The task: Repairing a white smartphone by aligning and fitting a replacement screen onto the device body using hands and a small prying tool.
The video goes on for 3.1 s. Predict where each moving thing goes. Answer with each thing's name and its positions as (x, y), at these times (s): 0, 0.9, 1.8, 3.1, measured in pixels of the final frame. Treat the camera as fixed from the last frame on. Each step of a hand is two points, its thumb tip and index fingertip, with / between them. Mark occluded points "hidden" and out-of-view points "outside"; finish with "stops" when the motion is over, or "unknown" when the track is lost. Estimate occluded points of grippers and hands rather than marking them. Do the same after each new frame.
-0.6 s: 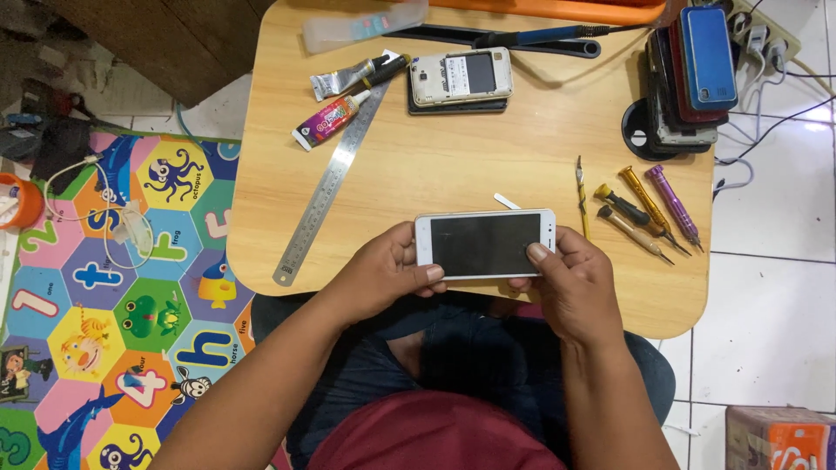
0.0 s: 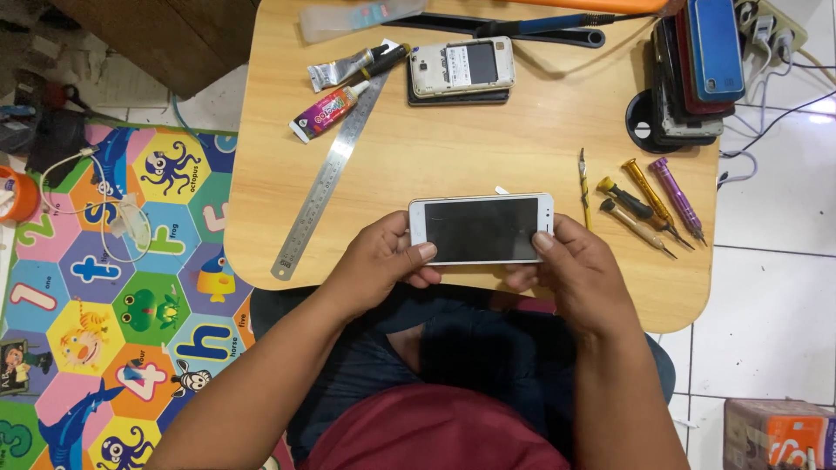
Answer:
white smartphone with black screen: (481, 230) (492, 250) (481, 236) (472, 48)
left hand: (435, 245)/(436, 231) (429, 244)/(433, 230) (456, 278)/(450, 197) (423, 76)/(424, 38)
right hand: (536, 237)/(520, 225) (547, 253)/(533, 241) (539, 242)/(530, 211) (561, 245)/(565, 211)

